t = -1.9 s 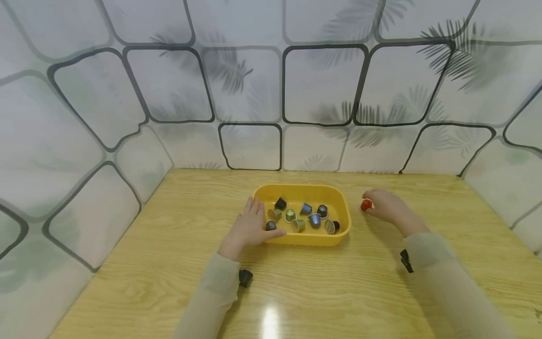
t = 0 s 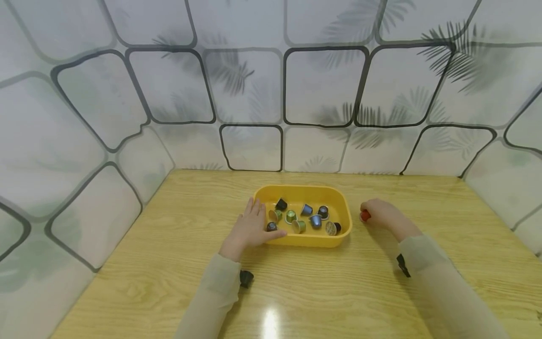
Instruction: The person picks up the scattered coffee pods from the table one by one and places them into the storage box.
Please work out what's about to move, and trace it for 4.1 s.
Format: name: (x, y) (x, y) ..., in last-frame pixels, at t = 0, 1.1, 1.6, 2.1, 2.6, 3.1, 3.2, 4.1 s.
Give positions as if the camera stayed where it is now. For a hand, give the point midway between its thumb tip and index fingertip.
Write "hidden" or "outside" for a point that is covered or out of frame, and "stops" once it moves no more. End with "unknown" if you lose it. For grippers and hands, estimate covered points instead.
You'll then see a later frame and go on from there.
red coffee pod: (365, 216) (352, 202) (338, 208) (325, 220) (322, 227) stops
right hand: (365, 217) (350, 206) (336, 214) (323, 225) (319, 232) stops

